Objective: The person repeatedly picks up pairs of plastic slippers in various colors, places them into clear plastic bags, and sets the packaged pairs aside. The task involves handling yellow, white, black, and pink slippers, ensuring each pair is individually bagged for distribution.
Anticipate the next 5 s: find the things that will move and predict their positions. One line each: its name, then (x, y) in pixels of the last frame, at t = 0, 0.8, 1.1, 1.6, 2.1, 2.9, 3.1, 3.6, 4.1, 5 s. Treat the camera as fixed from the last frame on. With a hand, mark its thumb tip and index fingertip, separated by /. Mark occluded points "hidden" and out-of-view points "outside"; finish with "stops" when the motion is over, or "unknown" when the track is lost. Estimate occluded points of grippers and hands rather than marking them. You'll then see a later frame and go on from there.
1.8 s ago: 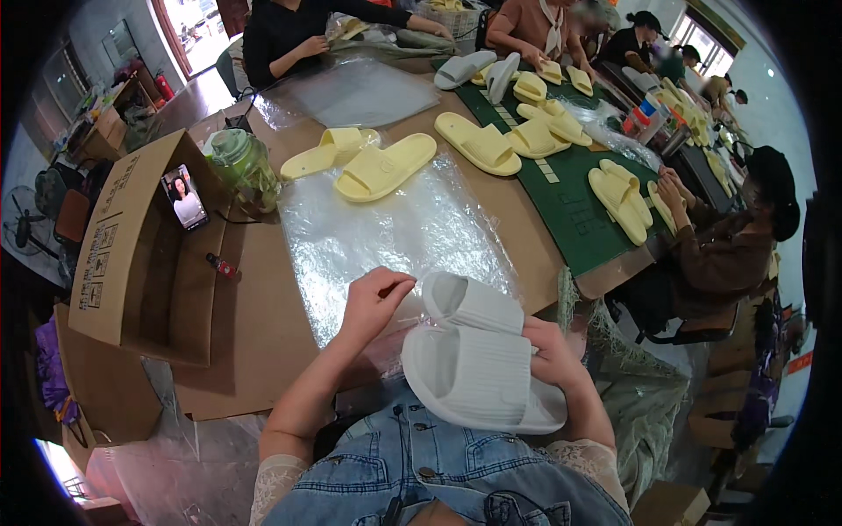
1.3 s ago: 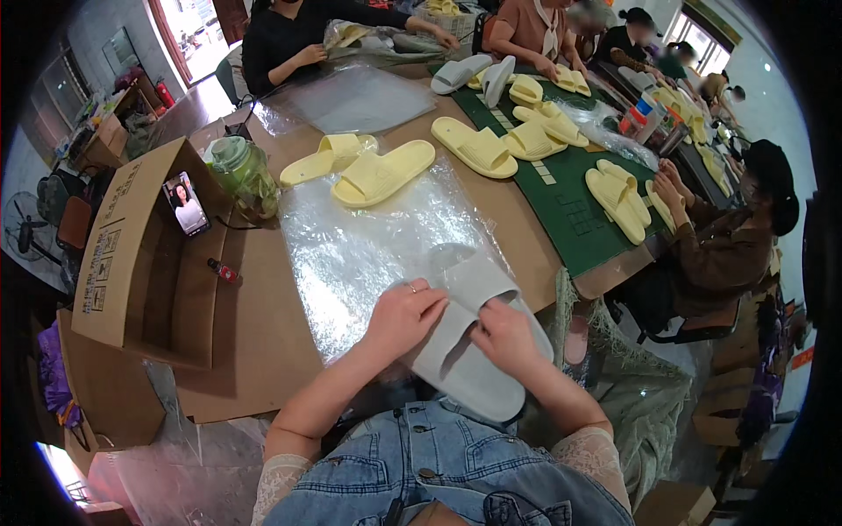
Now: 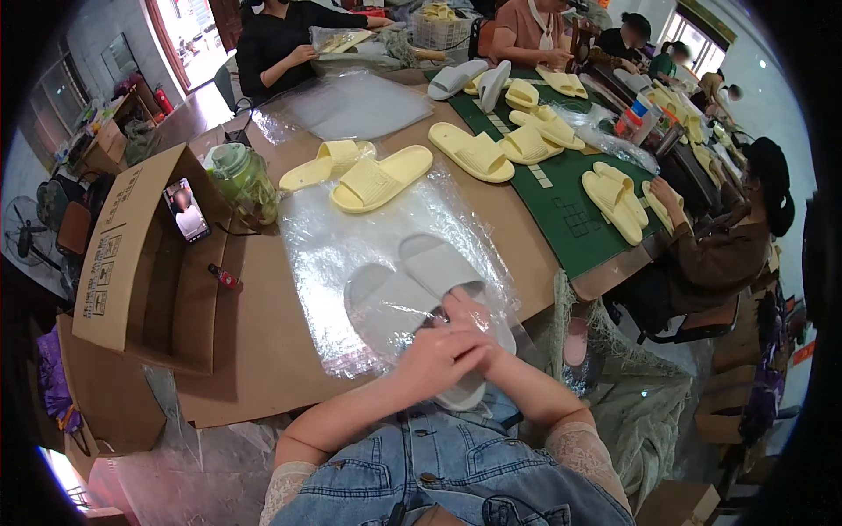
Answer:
pair of white slippers: (421, 309) (418, 263) stops
clear plastic bag: (418, 289) (424, 280) (423, 276) stops
left hand: (484, 350)/(488, 340) (376, 289)/(355, 258) (367, 289)/(338, 254) (371, 290)/(345, 255) (368, 286)/(345, 258) (170, 234)/(150, 239) (194, 219)/(171, 219) (176, 208)/(178, 216) (178, 205)/(178, 211) (186, 246)/(168, 243)
right hand: (436, 320)/(443, 310) (454, 370)/(454, 359) (483, 290)/(486, 294) (416, 262)/(435, 258) (417, 261)/(434, 259) (412, 261)/(429, 259) (423, 263)/(440, 262) stops

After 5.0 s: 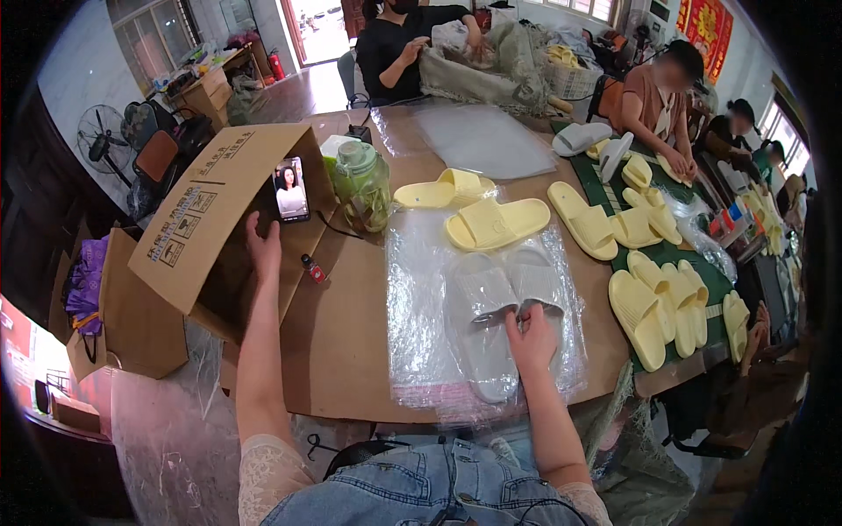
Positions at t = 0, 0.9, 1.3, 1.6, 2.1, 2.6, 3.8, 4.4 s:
pair of white slippers: (503, 316) (503, 322) (558, 365) (675, 414) (601, 477) (607, 464) (662, 454) (662, 454)
clear plastic bag: (507, 329) (506, 337) (558, 374) (671, 425) (599, 481) (606, 466) (666, 454) (666, 454)
green woven sack: (645, 473) (645, 473) (645, 473) (645, 473) (645, 473) (645, 473) (635, 474) (673, 450)
left hand: (274, 222)/(256, 212) (474, 346)/(471, 306) (462, 339)/(456, 303) (455, 345)/(452, 306) (450, 341)/(450, 304) (446, 341)/(446, 303) (548, 473)/(562, 471) (580, 486)/(593, 485)
right hand: (509, 316)/(525, 320) (504, 311)/(520, 310) (544, 360)/(555, 361) (670, 423)/(676, 426) (597, 476)/(600, 475) (579, 463)/(580, 459) (634, 429)/(646, 415) (689, 437)/(691, 431)

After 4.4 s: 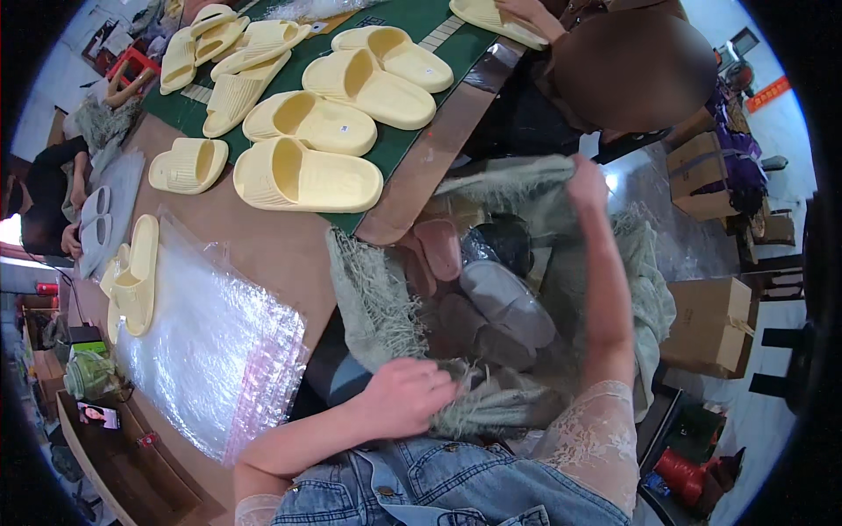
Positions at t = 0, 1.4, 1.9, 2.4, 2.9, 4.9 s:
green woven sack: (507, 296) (519, 312) (502, 311) (499, 297) (505, 305) (473, 346)
pair of yellow slippers: (309, 154) (309, 154) (309, 154) (309, 154) (309, 154) (311, 185)
left hand: (435, 404)/(448, 394) (427, 440)/(455, 416) (407, 390)/(423, 378) (425, 413)/(444, 403) (412, 382)/(427, 365) (257, 402)/(222, 364)
right hand: (574, 170)/(571, 161) (576, 170)/(581, 161) (538, 210)/(541, 199) (573, 130)/(575, 115) (548, 169)/(557, 147) (329, 160)/(342, 154)

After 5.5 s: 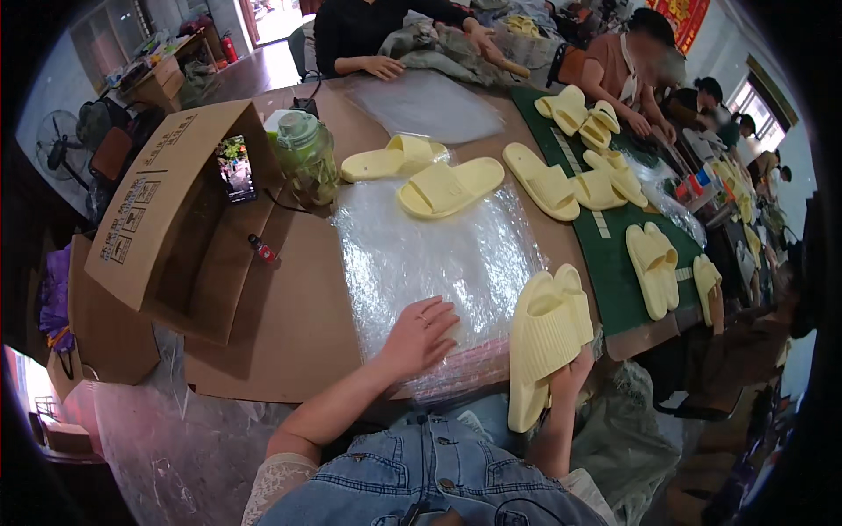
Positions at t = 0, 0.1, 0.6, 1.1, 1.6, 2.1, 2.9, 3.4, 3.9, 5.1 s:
pair of yellow slippers: (549, 335) (551, 342) (560, 343) (499, 384) (488, 379) (466, 355) (458, 371) (455, 332) (449, 346) (453, 298)
clear plastic bag: (437, 283) (437, 283) (441, 285) (442, 285) (442, 274) (447, 275) (451, 304) (452, 304) (450, 311) (452, 301)
left hand: (452, 344)/(456, 316) (446, 340)/(448, 319) (446, 345)/(450, 317) (437, 316)/(440, 310) (447, 334)/(449, 327) (425, 324)/(430, 315) (463, 364)/(470, 356) (472, 390)/(485, 383) (468, 393)/(484, 385) (433, 333)/(444, 300)
right hand: (558, 337)/(563, 320) (559, 342)/(563, 326) (569, 347)/(575, 332) (509, 392)/(510, 374) (483, 395)/(497, 390) (451, 367)/(462, 366) (452, 370)/(461, 370) (446, 353)/(452, 347) (441, 363)/(446, 358) (446, 286)/(459, 286)

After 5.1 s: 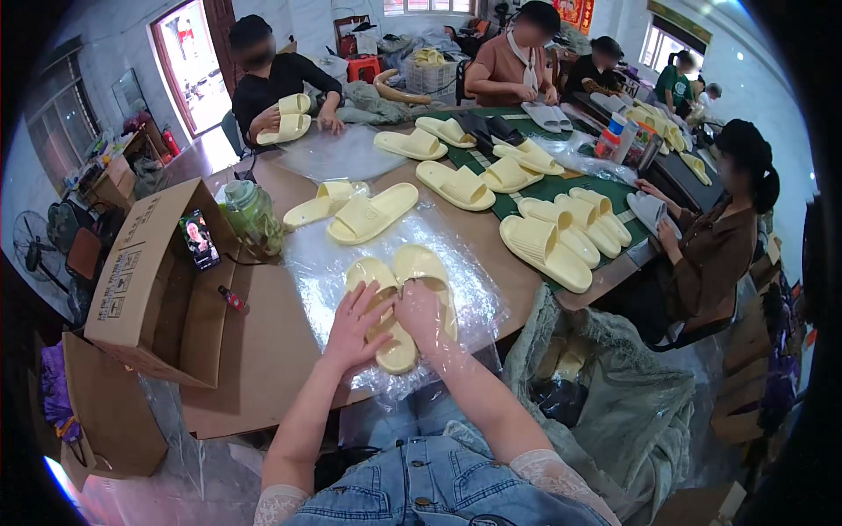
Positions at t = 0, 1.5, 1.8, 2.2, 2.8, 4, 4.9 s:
pair of yellow slippers: (401, 302) (401, 302) (403, 305) (408, 307) (609, 387) (543, 384) (543, 384)
clear plastic bag: (405, 309) (402, 314) (406, 318) (411, 321) (615, 402) (544, 388) (544, 388)
pair of yellow slippers: (549, 243) (549, 243) (549, 243) (549, 243) (549, 243) (540, 267) (462, 367)
left hand: (389, 334)/(389, 302) (362, 328)/(365, 304) (345, 309)/(342, 292) (329, 300)/(332, 290) (348, 307)/(346, 299) (380, 331)/(374, 311) (377, 322)/(378, 314)
right hand: (393, 295)/(406, 293) (393, 299)/(409, 298) (398, 299)/(410, 296) (402, 301)/(409, 297) (600, 379)/(599, 384) (546, 269)/(552, 264) (487, 366)/(489, 346)

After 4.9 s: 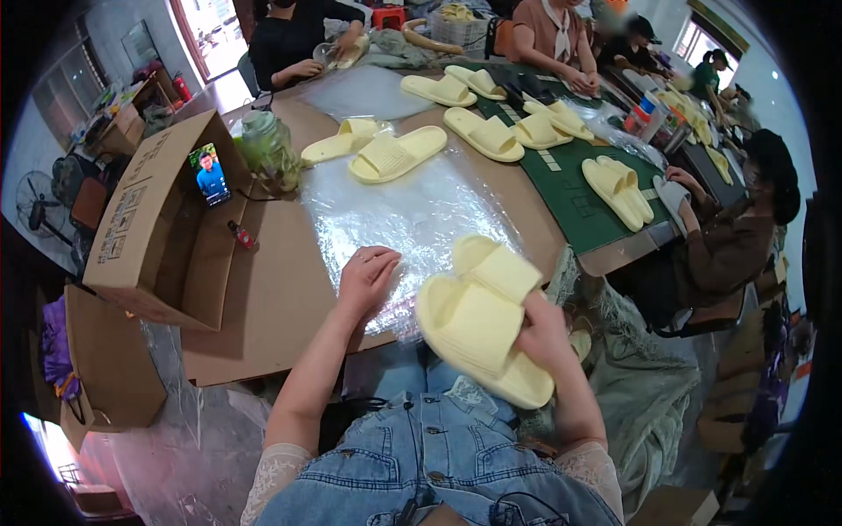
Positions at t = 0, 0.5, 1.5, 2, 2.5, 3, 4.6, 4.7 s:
pair of yellow slippers: (484, 320) (469, 323) (428, 241) stops
clear plastic bag: (405, 237) (414, 238) (432, 255) stops
left hand: (395, 266)/(397, 257) (423, 280)/(426, 275) (425, 275)/(419, 234) (395, 251)/(384, 221) stops
right hand: (507, 322)/(511, 302) (468, 328)/(478, 319) (425, 232)/(439, 230) stops

